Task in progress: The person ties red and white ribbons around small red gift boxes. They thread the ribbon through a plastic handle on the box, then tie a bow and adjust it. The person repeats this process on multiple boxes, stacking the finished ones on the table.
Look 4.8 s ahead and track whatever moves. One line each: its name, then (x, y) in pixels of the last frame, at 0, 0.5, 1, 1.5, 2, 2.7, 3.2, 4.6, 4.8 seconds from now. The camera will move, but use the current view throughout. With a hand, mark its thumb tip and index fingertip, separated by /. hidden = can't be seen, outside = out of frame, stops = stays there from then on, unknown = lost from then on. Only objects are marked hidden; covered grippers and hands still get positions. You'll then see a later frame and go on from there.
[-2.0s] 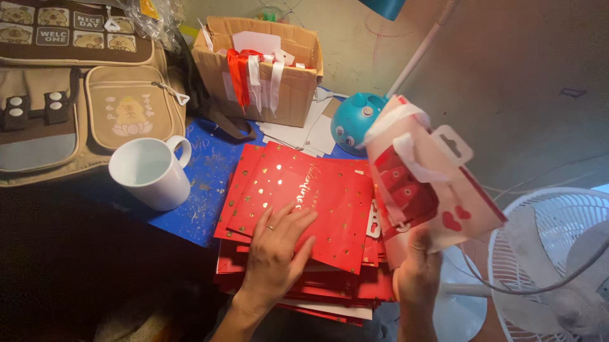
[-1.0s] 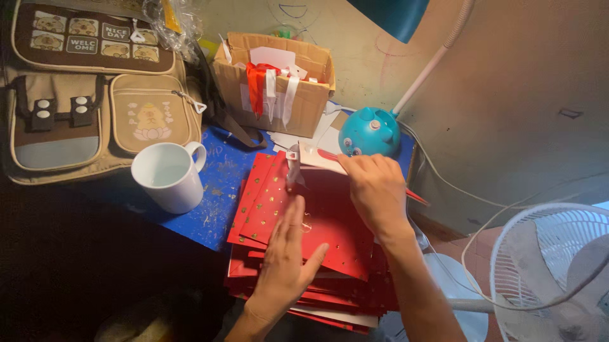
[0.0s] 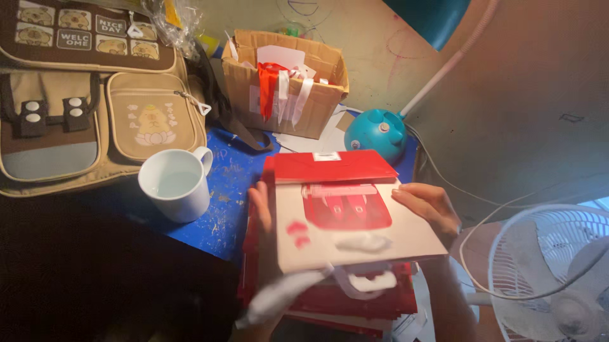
pink gift bag with backpack print: (344, 211) (331, 197) (339, 151) (335, 153) (338, 162) (347, 162) (340, 155) (339, 142) (335, 137)
white ribbon handle: (285, 293) (285, 293) (390, 184) (391, 161) (416, 172) hidden hidden hidden hidden
left hand: (329, 263)/(253, 194) (314, 223)/(330, 209) (305, 170)/(326, 149) (295, 158)/(318, 144) (293, 164)/(313, 155) (322, 181)/(342, 173) (320, 185)/(337, 173) (368, 138)/(373, 120) (363, 117)/(358, 91)
right hand: (395, 213)/(399, 194) (438, 200)/(391, 185) (386, 196)/(387, 168) (412, 170)/(396, 159) (440, 163)/(436, 153) (376, 147)/(352, 139) (348, 158)/(346, 149) (375, 164)/(406, 130) (352, 153)/(366, 117)

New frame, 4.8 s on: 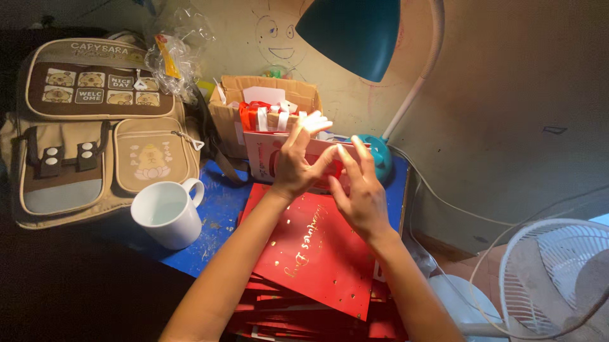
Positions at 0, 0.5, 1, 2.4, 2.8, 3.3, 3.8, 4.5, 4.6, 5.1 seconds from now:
pink gift bag with backpack print: (309, 165) (311, 161) (335, 165) (338, 160) (338, 160) (332, 162) (347, 178) (346, 171) (346, 166) (343, 181)
open cardboard box: (264, 112) (264, 112) (264, 112) (264, 112) (264, 112) (264, 112) (264, 146) (270, 148) stops
red satin ribbon: (247, 116) hidden hidden hidden (296, 140) (317, 201) (309, 199) (296, 196) (297, 196) (326, 211)
white satin ribbons: (272, 119) (280, 115) (281, 101) (303, 193) (317, 176) (314, 210) (296, 204) (306, 204) stops
left hand: (337, 146)/(329, 124) (288, 106)/(281, 104) (287, 95)/(286, 92) (288, 110)/(273, 95) (307, 176)/(309, 170) (309, 224)/(313, 198) (301, 213)/(306, 205) (292, 197)/(298, 186) (293, 197)/(299, 186) (329, 224)/(325, 218)
right hand: (332, 179)/(341, 146) (328, 164)/(323, 151) (362, 148)/(358, 136) (327, 183)/(316, 187) (329, 171)/(316, 170) (319, 142)/(323, 122) (312, 179)/(306, 173) (359, 157)/(361, 139) (359, 149)/(361, 136) (337, 214)/(333, 207)

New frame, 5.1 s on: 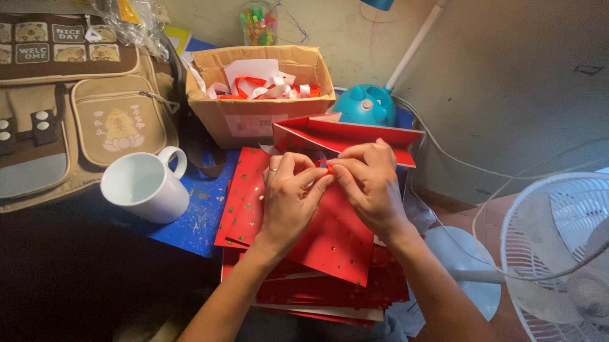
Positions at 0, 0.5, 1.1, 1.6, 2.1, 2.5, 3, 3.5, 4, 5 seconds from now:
red Valentine's gift bag with gold hearts: (304, 219) (304, 219) (304, 219) (304, 219) (300, 214) (295, 214) (294, 212) (297, 211) (300, 211) (293, 216)
red satin ribbon: (325, 167) (327, 170) (381, 234) (380, 251) (357, 250) (337, 250) (336, 240) (301, 204) (295, 210) (322, 214)
left hand: (329, 181)/(325, 174) (329, 186)/(325, 179) (363, 275)/(359, 268) (368, 239)/(355, 204) (342, 237)/(331, 220) (325, 230)/(328, 222) (329, 238)/(332, 234) (260, 191)/(267, 188) (239, 196)/(240, 190) (335, 206)/(331, 195)
right hand: (338, 169)/(334, 161) (348, 178)/(343, 175) (409, 191)/(395, 192) (404, 206)/(395, 205) (373, 232)/(370, 227) (345, 241)/(345, 238) (342, 240)/(349, 237) (349, 227)/(345, 223) (346, 231)/(350, 234) (350, 241)/(353, 198)

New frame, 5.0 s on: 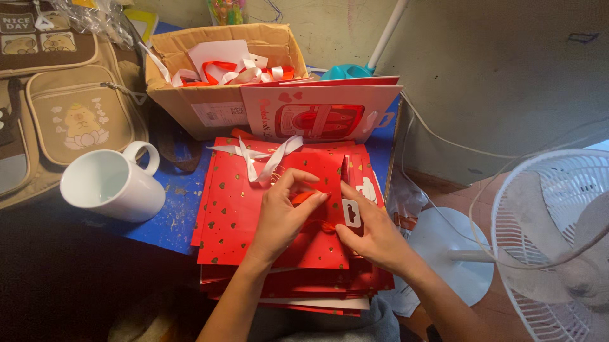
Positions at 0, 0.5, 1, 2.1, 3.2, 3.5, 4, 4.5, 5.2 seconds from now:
red Valentine's gift bag with gold hearts: (274, 209) (274, 212) (277, 213) (278, 215) (279, 209) (275, 205) (289, 201) (287, 194) (274, 209)
red satin ribbon: (309, 204) (313, 203) (323, 216) (324, 219) (387, 184) (376, 200) (401, 180) (349, 204) hidden
left hand: (323, 195)/(319, 183) (329, 200)/(318, 188) (318, 197)/(316, 184) (320, 200)/(322, 188) (344, 234)/(335, 194) (333, 222)/(337, 192) (332, 235)/(341, 200) (343, 247)/(355, 206) (339, 254)/(348, 221)
right hand: (340, 229)/(344, 185) (345, 236)/(337, 197) (357, 194)/(354, 189) (347, 207)/(347, 197) (391, 180)/(384, 177) (374, 194)/(372, 190) (423, 172)/(416, 170) (334, 237)/(330, 222) (354, 219)/(356, 203)

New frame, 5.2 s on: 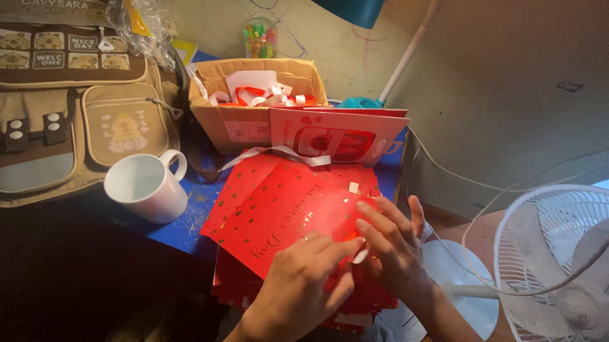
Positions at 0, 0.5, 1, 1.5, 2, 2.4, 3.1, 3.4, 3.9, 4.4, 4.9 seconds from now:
pink gift bag with backpack print: (338, 136) (338, 136) (338, 136) (344, 141) (330, 138) (349, 132) (342, 133) (342, 133) (351, 140) (349, 150) (344, 135)
red Valentine's gift bag with gold hearts: (290, 220) (295, 208) (284, 213) (287, 217) stops
open cardboard box: (257, 105) (257, 105) (257, 105) (263, 110) (262, 110) (261, 102) (261, 102) (261, 102) (266, 107) (266, 119) (265, 106)
white satin ribbon: hidden hidden hidden (280, 114) (282, 96) (308, 129) (286, 152) (280, 152) (288, 154) (287, 172) (287, 172)
bunch of red and white ribbons: hidden hidden (258, 101) (258, 101) (258, 101) (258, 101) (258, 101) (258, 101) (258, 101) (295, 127) (289, 96)
left hand: (347, 267)/(357, 237) (333, 227)/(331, 200) (314, 216)/(309, 200) (255, 106)/(240, 101) (269, 76)/(270, 73) (305, 153)/(311, 140) (291, 206)/(288, 182) (288, 204)/(282, 186) (274, 175)/(270, 155) (280, 151)/(287, 112) (261, 65)/(262, 72)
right hand: (361, 239)/(364, 222) (368, 207)/(370, 182) (315, 121)/(319, 92) (316, 144)/(316, 136) (318, 135)/(317, 126) (328, 128)/(323, 107) (301, 171)/(296, 153) (293, 178)/(288, 166) (299, 141)/(297, 135) (301, 158)/(305, 156) (298, 134)/(302, 128)

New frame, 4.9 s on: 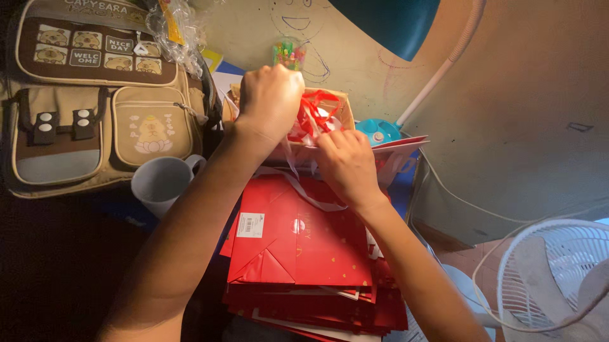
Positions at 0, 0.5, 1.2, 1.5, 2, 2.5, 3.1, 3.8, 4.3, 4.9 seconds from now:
bunch of red and white ribbons: (312, 116) (317, 147) (302, 167) (305, 162) stops
red satin ribbon: hidden hidden (320, 209) (328, 207) (346, 208) (324, 227) (376, 243) (431, 262) (357, 255) (353, 276)
left hand: (287, 84)/(288, 90) (291, 174)/(308, 159) (296, 227)/(298, 211) (310, 214)/(313, 198) (341, 226)/(345, 203) (367, 260)/(374, 246) (371, 267)/(371, 235) (358, 260)/(354, 230) (353, 259)/(343, 232) (340, 263)/(340, 247)
right hand: (316, 152)/(321, 147) (349, 163)/(349, 146) (359, 169)/(360, 159) (351, 192)/(353, 185) (368, 240)/(365, 240) (382, 237)/(373, 235) (380, 248)/(371, 245) (555, 265)/(533, 257) (368, 250)/(368, 245) (348, 263)/(350, 259)

